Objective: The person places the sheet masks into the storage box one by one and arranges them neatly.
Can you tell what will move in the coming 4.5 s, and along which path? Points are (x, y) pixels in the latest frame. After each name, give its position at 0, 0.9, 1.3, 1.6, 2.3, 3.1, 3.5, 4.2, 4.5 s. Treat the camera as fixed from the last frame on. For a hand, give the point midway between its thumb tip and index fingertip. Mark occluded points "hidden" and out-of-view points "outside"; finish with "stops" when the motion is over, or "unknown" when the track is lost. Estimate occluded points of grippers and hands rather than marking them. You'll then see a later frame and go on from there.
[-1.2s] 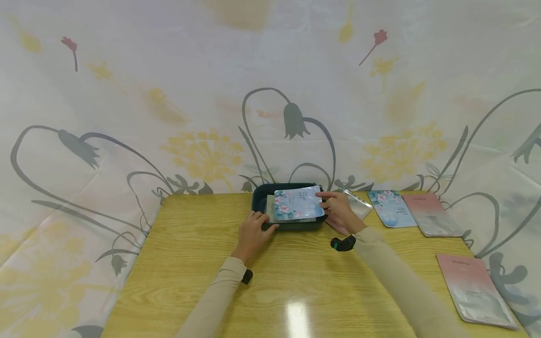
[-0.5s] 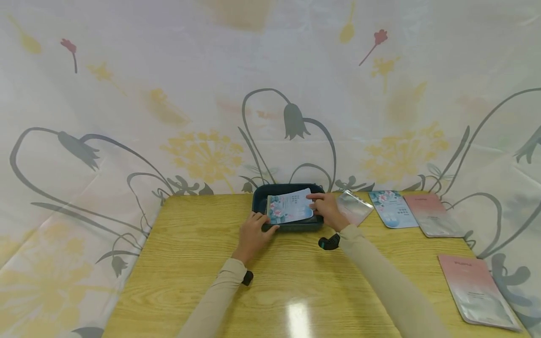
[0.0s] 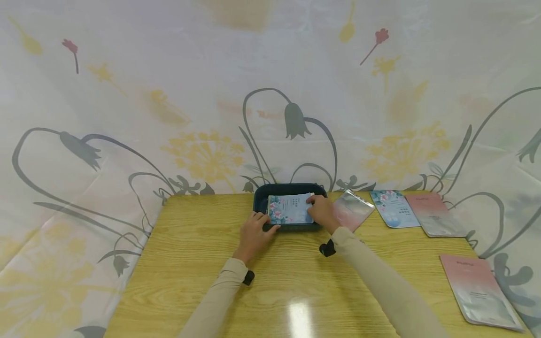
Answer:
pink and silver sheet mask: (349, 211) (349, 211) (349, 211) (349, 211) (348, 212) (346, 213) (348, 217) (348, 224) (349, 224)
right hand: (312, 205) (312, 203) (322, 200) (331, 198) (350, 193) (357, 201) (362, 211) (367, 219) (370, 218)

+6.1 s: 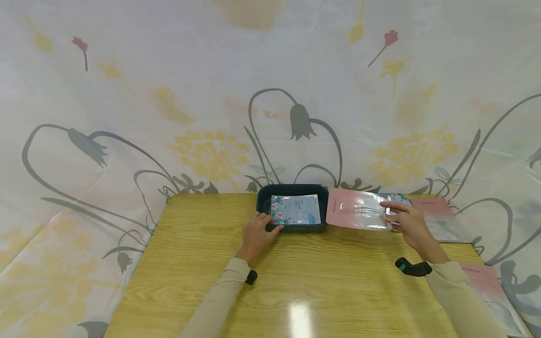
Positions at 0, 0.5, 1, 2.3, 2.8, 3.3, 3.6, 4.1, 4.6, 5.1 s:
pink and silver sheet mask: (359, 209) (347, 204) (337, 204) (308, 205) (299, 206) (295, 209) stops
right hand: (381, 208) (369, 202) (359, 201) (330, 201) (320, 202) (314, 204) (314, 206) (316, 203) (318, 205) (334, 214)

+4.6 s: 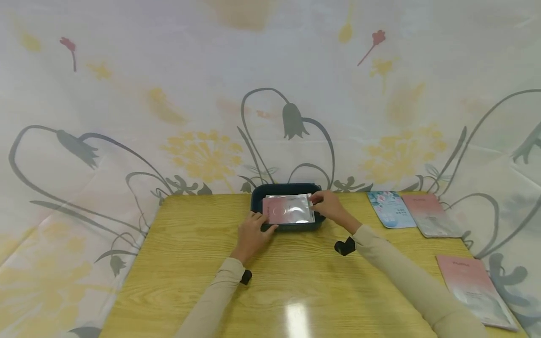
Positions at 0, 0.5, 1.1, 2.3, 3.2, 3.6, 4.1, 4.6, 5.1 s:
pink and silver sheet mask: (474, 290) (474, 290) (474, 290) (474, 290) (474, 290) (473, 289) (469, 294) (439, 286) (423, 273)
right hand: (312, 203) (327, 212) (355, 216) (414, 234) (447, 257) (454, 267) (457, 269) (448, 272) (438, 259)

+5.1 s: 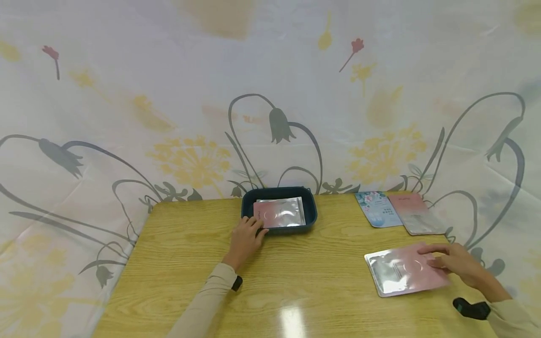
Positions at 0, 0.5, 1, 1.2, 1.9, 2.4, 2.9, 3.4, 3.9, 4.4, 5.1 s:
pink and silver sheet mask: (407, 269) (391, 255) (380, 247) (376, 245) (359, 235) (343, 225) (332, 217) (322, 214) (307, 211) (291, 207) (283, 210)
right hand: (422, 255) (411, 243) (402, 235) (397, 233) (381, 223) (363, 214) (352, 208) (342, 206) (328, 203) (313, 199) (301, 201)

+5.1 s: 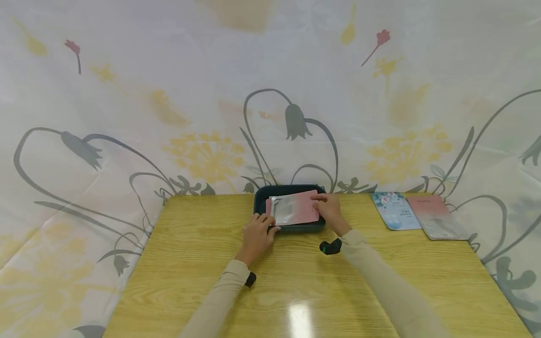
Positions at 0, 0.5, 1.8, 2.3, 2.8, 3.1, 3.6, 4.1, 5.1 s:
right hand: (315, 200) (312, 206) (351, 204) (371, 207) (390, 214) (400, 217) (399, 225) (400, 226) (403, 224)

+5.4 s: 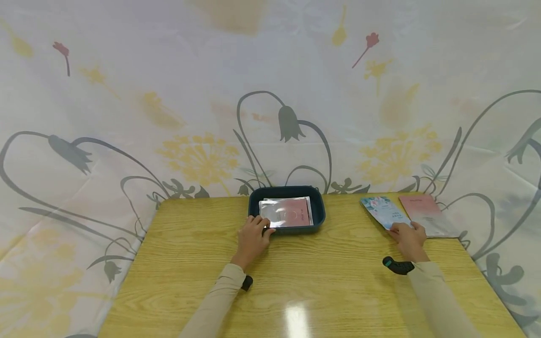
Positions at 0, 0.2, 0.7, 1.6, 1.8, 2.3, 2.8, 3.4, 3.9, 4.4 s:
blue floral sheet mask: (386, 214) (385, 216) (385, 217) (366, 208) (358, 207) (340, 205) (323, 204) (303, 206) (289, 207) (285, 210)
right hand: (403, 222) (400, 223) (402, 222) (386, 210) (379, 208) (362, 206) (345, 203) (326, 203) (310, 202) (303, 207)

